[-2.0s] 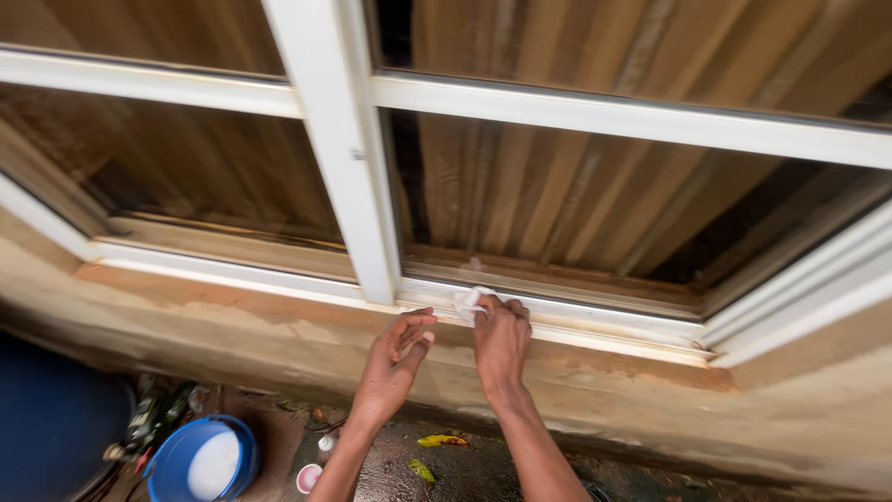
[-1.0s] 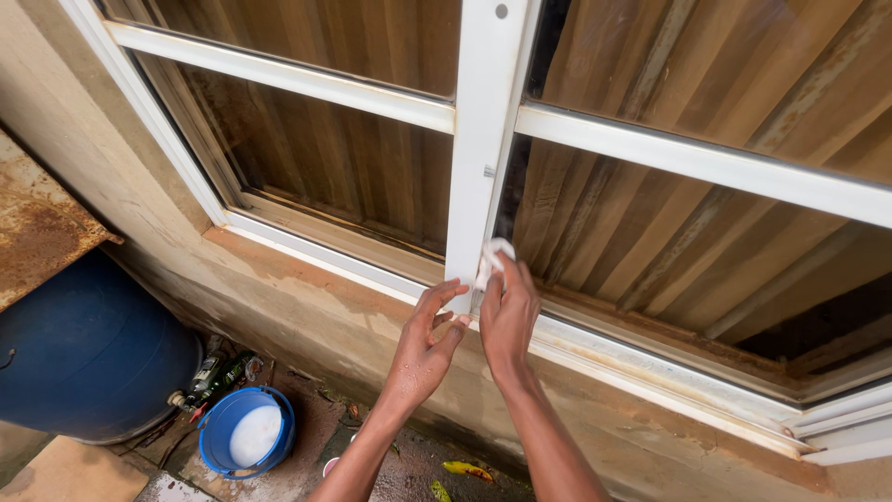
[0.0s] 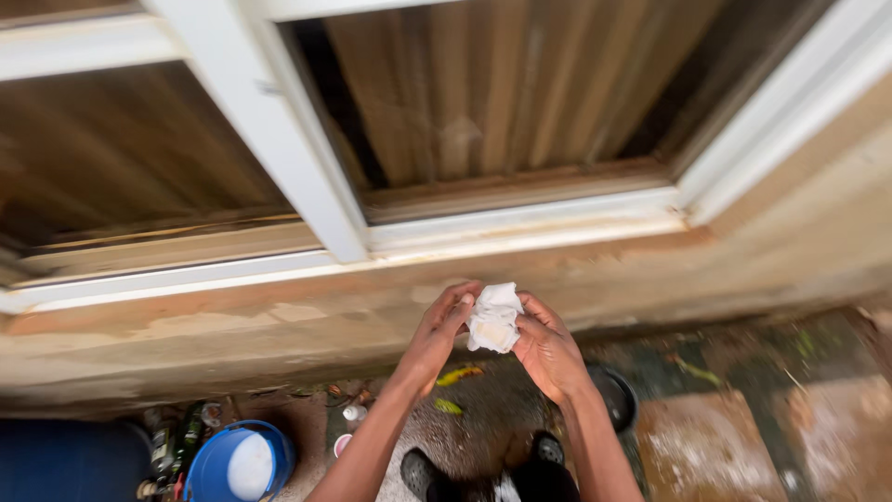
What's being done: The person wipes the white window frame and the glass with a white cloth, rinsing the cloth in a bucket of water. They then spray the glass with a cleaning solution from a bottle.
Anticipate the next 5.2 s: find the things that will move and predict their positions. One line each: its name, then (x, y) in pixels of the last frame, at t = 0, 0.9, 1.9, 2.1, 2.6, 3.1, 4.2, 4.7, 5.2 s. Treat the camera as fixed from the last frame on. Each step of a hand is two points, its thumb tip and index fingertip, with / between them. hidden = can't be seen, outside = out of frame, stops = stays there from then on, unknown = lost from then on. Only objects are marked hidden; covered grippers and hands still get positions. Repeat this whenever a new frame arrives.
white cloth: (495, 318) (589, 395) (571, 380) (569, 378) (572, 387) (577, 380) hidden hidden hidden
left hand: (472, 306)/(476, 292) (590, 393)/(581, 388) (559, 378)/(557, 372) (564, 370)/(564, 367) (576, 377)/(574, 377) (574, 364)/(568, 373) (579, 403)/(589, 391) (574, 380)/(570, 391) (585, 392)/(579, 389)
right hand: (516, 317)/(505, 299) (679, 446)/(665, 438) (569, 397)/(568, 390) (568, 381)/(583, 368) (583, 382)/(580, 382) (573, 380)/(593, 377) (602, 405)/(600, 371) (587, 398)/(589, 394) (576, 408)/(582, 409)

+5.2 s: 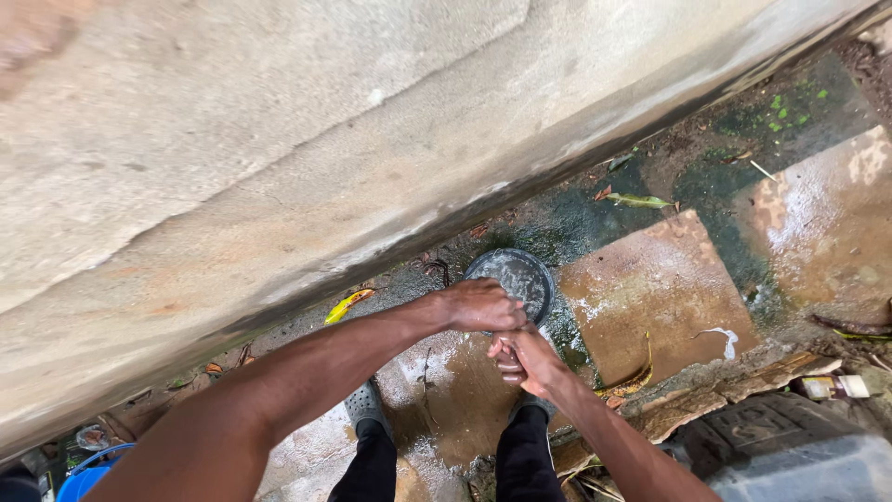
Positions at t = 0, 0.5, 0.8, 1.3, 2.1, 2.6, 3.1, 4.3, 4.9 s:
white cloth: hidden (562, 270) (579, 273) (142, 280) outside outside outside outside outside
left hand: (505, 316)/(497, 314) (550, 311)/(544, 252) (537, 276)/(519, 252) outside outside outside outside outside outside
right hand: (496, 348)/(504, 347) (607, 281)/(586, 275) (687, 243)/(666, 227) unknown

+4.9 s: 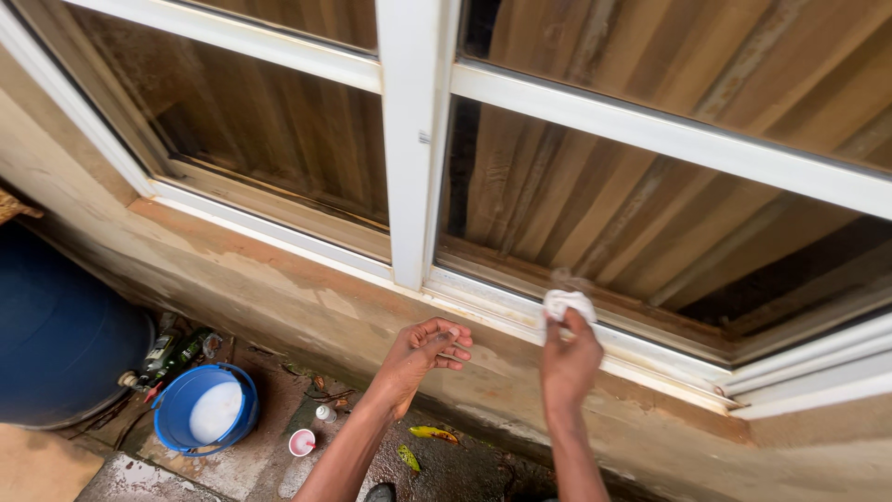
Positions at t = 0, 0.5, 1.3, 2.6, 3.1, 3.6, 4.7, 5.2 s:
white cloth: (566, 310) (439, 262) (452, 185) outside outside (627, 127) (447, 254) (502, 281)
left hand: (456, 330)/(466, 336) (416, 289)/(418, 264) (428, 247)/(425, 212) (711, 275)/(717, 234) (741, 296)/(747, 266) (532, 213)/(534, 181) (414, 293)/(414, 286) (465, 303)/(465, 296)
right hand: (553, 320)/(556, 309) (434, 269)/(431, 268) (436, 206)/(448, 197) outside outside (598, 154)/(620, 91) (431, 269)/(440, 235) (493, 299)/(495, 272)

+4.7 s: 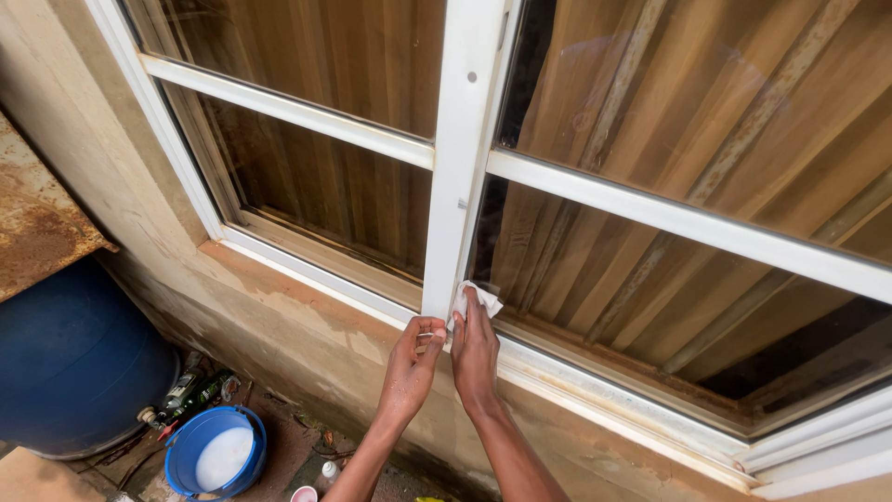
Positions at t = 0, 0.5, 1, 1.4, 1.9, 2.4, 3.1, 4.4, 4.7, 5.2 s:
white cloth: (474, 300) (521, 330) (768, 447) outside (771, 457) (640, 399) (455, 318) outside outside outside
left hand: (443, 330)/(443, 325) (487, 345)/(487, 340) (597, 397)/(599, 393) (726, 406)/(723, 399) (665, 419)/(666, 421) (567, 393)/(572, 399) (397, 350)/(404, 347) (645, 347)/(655, 340) (699, 359)/(704, 356) (618, 327)/(625, 324)
right hand: (459, 311)/(469, 283) (513, 346)/(516, 320) (747, 448)/(774, 435) outside (756, 470)/(772, 458) (638, 411)/(645, 405) (457, 330)/(460, 315) outside outside outside

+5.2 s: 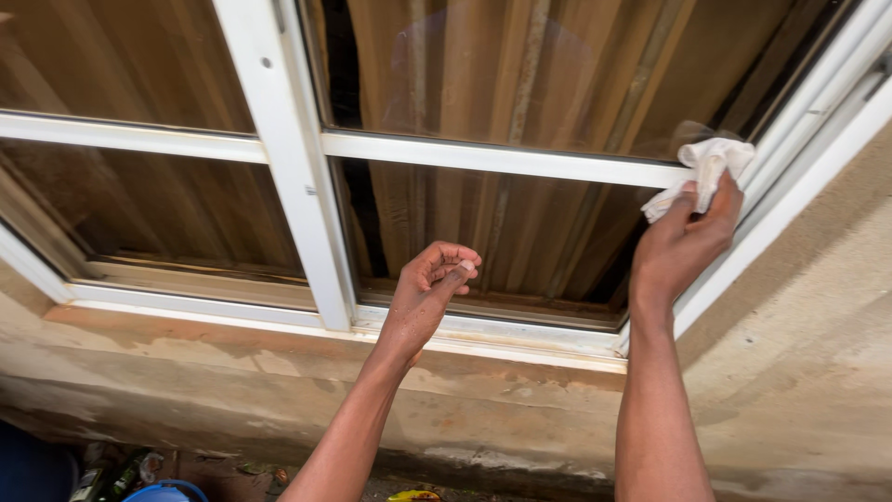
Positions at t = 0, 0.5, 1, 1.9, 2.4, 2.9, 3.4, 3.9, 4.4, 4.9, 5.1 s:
white cloth: (704, 173) (424, 141) (413, 211) (399, 307) (618, 333) (603, 424) outside outside stops
left hand: (468, 264)/(476, 260) (312, 252)/(319, 229) (284, 292)/(294, 281) (333, 338)/(334, 327) (410, 351)/(411, 345) (522, 405)/(525, 388) (481, 486)/(481, 477) (364, 496)/(365, 492) outside outside outside
right hand: (684, 192)/(705, 163) (369, 171)/(371, 133) (331, 229)/(332, 203) (358, 326)/(349, 302) (587, 345)/(591, 329) (610, 431)/(610, 417) outside outside outside outside outside

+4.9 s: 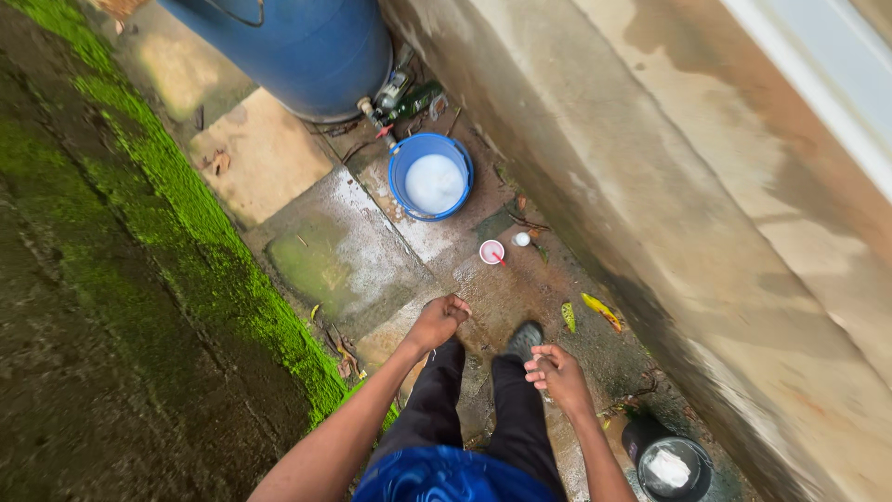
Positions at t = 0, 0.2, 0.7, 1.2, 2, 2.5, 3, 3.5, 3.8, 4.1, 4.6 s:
red plastic cup with a red stick in it: (492, 252) (492, 252) (492, 252) (488, 263) (674, 338) outside outside outside outside hidden hidden
white spray bottle: (521, 240) (521, 240) (521, 240) (529, 267) (682, 403) outside outside hidden hidden hidden hidden
left hand: (466, 315)/(466, 314) (461, 292)/(463, 291) (485, 271)/(467, 260) (477, 261)/(476, 260) (632, 329)/(647, 297) outside outside unknown
right hand: (539, 359)/(532, 351) (527, 334)/(522, 329) (520, 259)/(535, 233) (525, 265)/(533, 257) (692, 360)/(696, 354) outside unknown

